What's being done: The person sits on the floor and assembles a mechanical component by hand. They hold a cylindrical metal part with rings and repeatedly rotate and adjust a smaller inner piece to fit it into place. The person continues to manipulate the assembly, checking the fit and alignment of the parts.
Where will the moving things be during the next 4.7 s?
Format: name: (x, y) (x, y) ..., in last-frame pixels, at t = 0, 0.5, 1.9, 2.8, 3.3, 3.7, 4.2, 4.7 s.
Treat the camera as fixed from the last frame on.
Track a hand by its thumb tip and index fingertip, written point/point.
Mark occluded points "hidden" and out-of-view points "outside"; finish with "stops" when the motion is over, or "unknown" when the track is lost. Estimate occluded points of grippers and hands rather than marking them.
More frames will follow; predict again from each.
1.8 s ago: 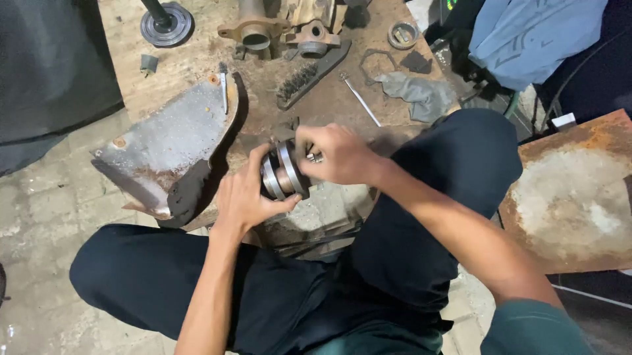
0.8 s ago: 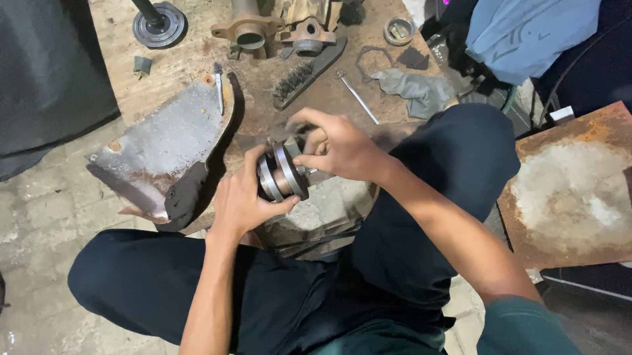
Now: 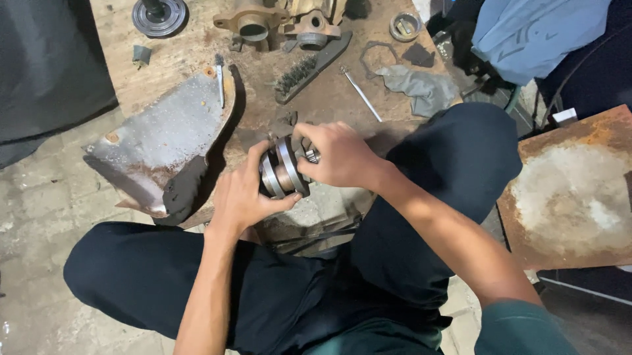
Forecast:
steel crankshaft with round webs and gear: (284, 169) (285, 171) (286, 172) (284, 172) (279, 166) (279, 162) (277, 158) (277, 156)
small gray piece of sandpaper: (303, 148) (298, 150) (300, 148) (303, 146) (328, 113) (337, 111) (330, 104) (310, 121)
left hand: (296, 201)/(269, 147) (298, 203)/(271, 149) (298, 204)/(273, 149) (295, 206)/(270, 150) (291, 196)/(260, 142) (292, 190)/(264, 140) (290, 187)/(262, 133) (285, 178)/(261, 129)
right hand: (303, 159)/(299, 141) (304, 158)/(296, 141) (304, 164)/(293, 126) (306, 162)/(291, 133) (324, 118)/(321, 104) (333, 111)/(329, 106) (326, 106)/(320, 92) (309, 130)/(304, 110)

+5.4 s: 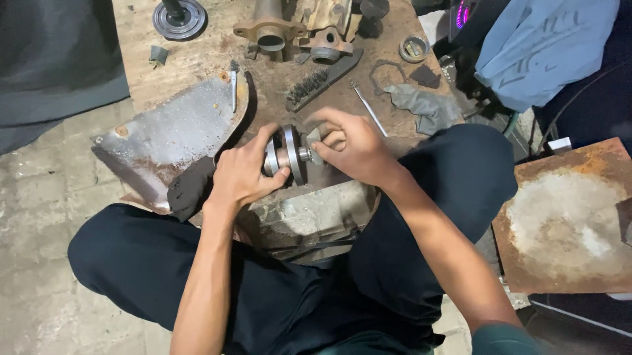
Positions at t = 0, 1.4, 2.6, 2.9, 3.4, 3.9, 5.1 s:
small gray piece of sandpaper: (313, 138) (316, 177) hidden hidden hidden hidden hidden
right hand: (316, 147)/(310, 124) (319, 192)/(317, 187) (299, 159)/(300, 158) (298, 167)/(297, 165) (310, 173)/(304, 168) (308, 172)/(305, 167) (308, 183)/(306, 176)

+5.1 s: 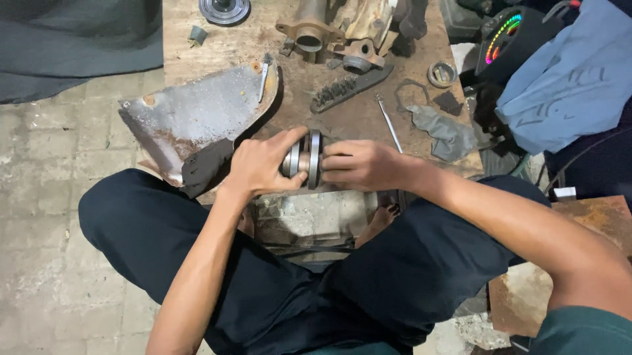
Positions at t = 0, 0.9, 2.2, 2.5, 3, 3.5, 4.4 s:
small gray piece of sandpaper: hidden hidden (363, 134) (354, 153) (348, 158) (343, 162) hidden
right hand: (327, 181)/(325, 174) (329, 179)/(327, 176) (345, 128)/(338, 126) (336, 152)/(330, 146) (330, 174)/(328, 171) (331, 162)/(325, 158) (328, 177)/(326, 173)

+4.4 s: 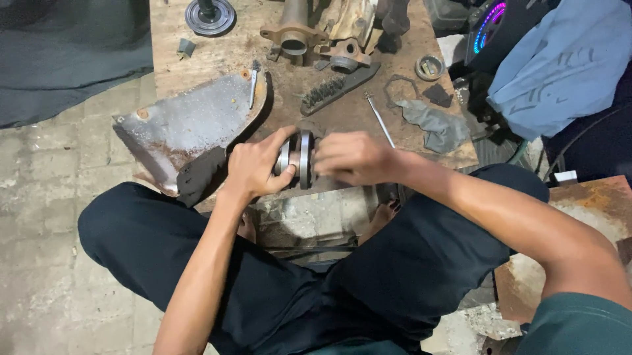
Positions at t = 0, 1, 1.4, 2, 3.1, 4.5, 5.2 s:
small gray piece of sandpaper: hidden hidden hidden hidden (338, 157) hidden (336, 143)
right hand: (319, 176)/(317, 173) (321, 172)/(322, 166) (323, 169)/(321, 163) (323, 173)/(322, 169) (323, 156)/(320, 155) (319, 181)/(320, 178) (321, 139)/(313, 139)

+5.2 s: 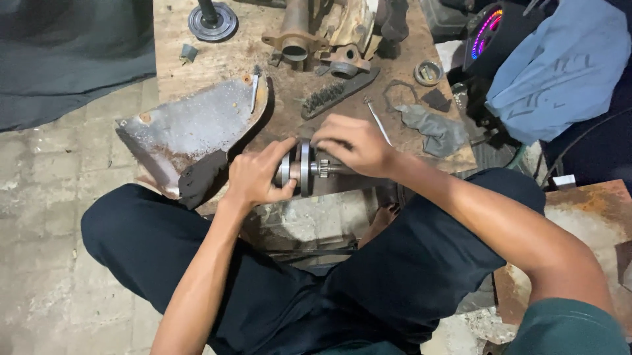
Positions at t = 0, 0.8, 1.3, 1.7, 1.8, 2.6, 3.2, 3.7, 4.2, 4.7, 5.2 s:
small gray piece of sandpaper: (336, 146) (321, 153) (327, 160) (332, 167) (331, 165) (318, 150) (319, 158) (325, 159) (332, 161) (323, 148) (343, 173)
right hand: (321, 142)/(314, 142) (320, 171)/(319, 170) (314, 173)/(319, 169) (314, 168)/(320, 167) (313, 175)/(319, 173) (316, 164)/(318, 164) (314, 166)/(318, 165) (318, 178)/(321, 176) (317, 161)/(320, 160) (325, 162)/(320, 159) (323, 171)/(318, 171)

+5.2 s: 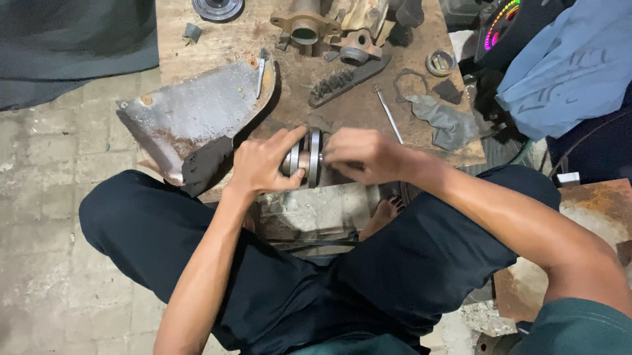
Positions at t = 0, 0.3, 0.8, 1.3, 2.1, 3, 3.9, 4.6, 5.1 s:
small gray piece of sandpaper: (352, 165) (348, 160) (343, 151) (330, 144) (340, 146) (351, 138) (329, 150) hidden hidden
right hand: (330, 163)/(326, 162) (329, 161)/(324, 160) (328, 147)/(328, 148) (322, 161)/(326, 162) (328, 149)/(329, 150) (334, 137)/(329, 138) (330, 162)/(330, 159) (329, 159)/(330, 158) (329, 174)/(328, 173)

